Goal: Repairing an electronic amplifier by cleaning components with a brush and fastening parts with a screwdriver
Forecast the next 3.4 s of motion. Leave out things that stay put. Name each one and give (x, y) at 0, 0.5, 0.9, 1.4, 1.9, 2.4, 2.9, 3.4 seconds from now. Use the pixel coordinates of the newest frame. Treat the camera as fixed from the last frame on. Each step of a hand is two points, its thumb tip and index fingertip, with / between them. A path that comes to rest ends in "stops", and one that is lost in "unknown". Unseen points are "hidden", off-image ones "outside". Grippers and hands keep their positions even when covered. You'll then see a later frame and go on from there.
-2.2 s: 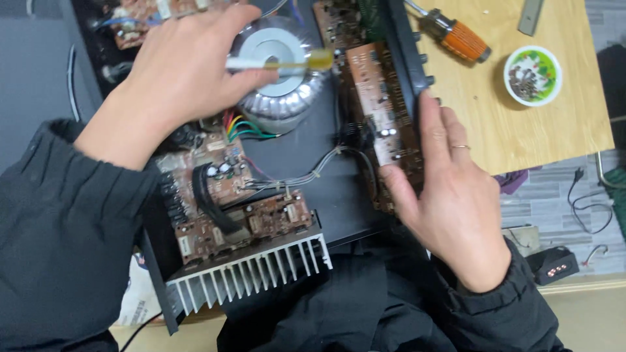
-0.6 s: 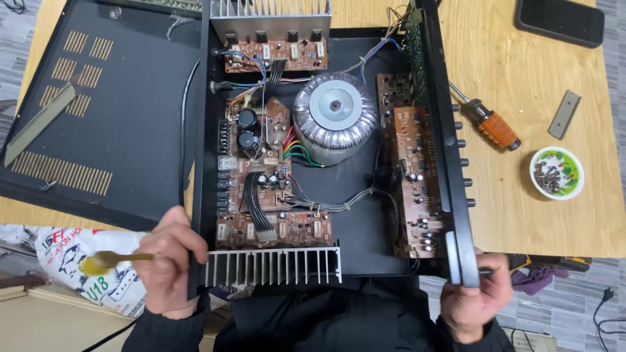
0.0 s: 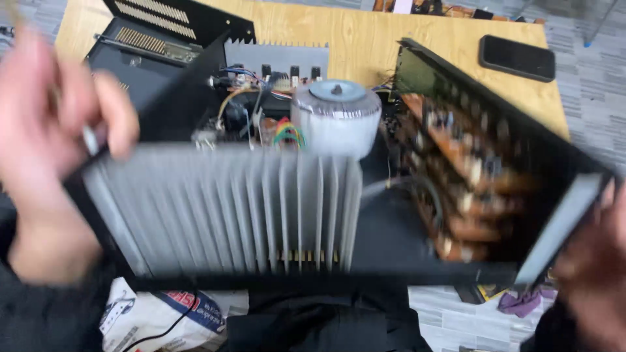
open black amplifier chassis: (318, 171) (317, 180) (316, 186) (315, 194) (323, 207) (318, 206) (322, 214) (322, 214)
yellow and white toothbrush: (49, 83) (55, 133) (59, 167) (63, 205) (66, 302) (120, 269) (323, 133) (513, 138)

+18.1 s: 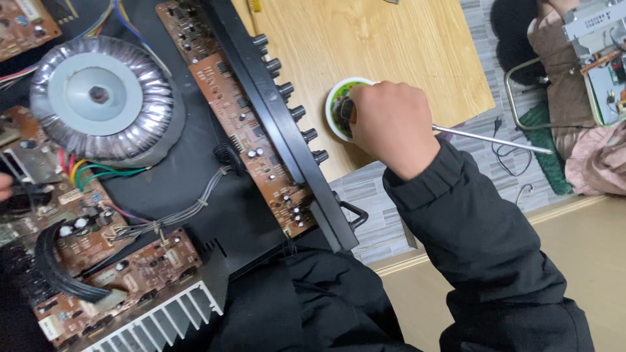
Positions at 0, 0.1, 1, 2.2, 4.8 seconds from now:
orange-handled screwdriver: (440, 129) (442, 130) outside outside hidden
right hand: (367, 116)/(365, 109) (363, 120)/(372, 117) outside outside unknown

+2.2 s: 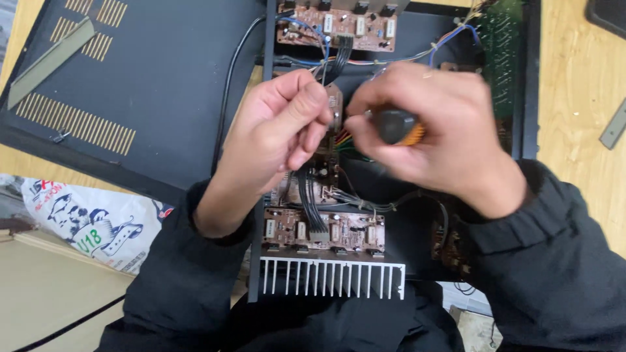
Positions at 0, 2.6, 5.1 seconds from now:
orange-handled screwdriver: (393, 125) hidden (532, 175)
left hand: (318, 90)/(322, 117) (308, 240)/(308, 248) (366, 162)/(364, 154)

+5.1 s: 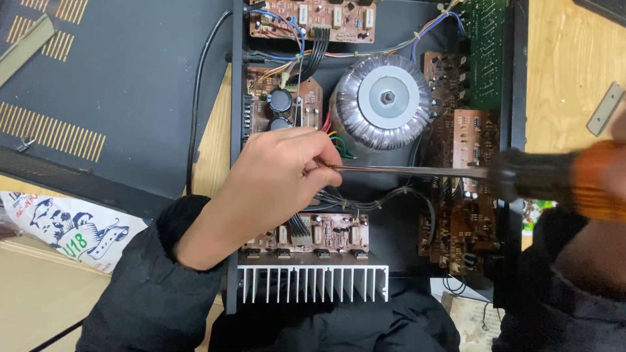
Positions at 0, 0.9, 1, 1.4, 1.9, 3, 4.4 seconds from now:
orange-handled screwdriver: (518, 176) (372, 156) (370, 156) (349, 166) (337, 179) (353, 124) (364, 135)
left hand: (331, 177)/(328, 170) (325, 184)/(325, 177) (325, 184)/(324, 175) (323, 184)/(312, 177) (329, 179)/(344, 166) (322, 175)/(311, 180) (319, 181)/(318, 183)
right hand: (551, 132)/(560, 145) (435, 83)/(355, 144) (423, 95)/(349, 150) (392, 130)/(325, 156) (358, 186)/(291, 168) (317, 175)/(316, 47) (338, 206)/(328, 83)

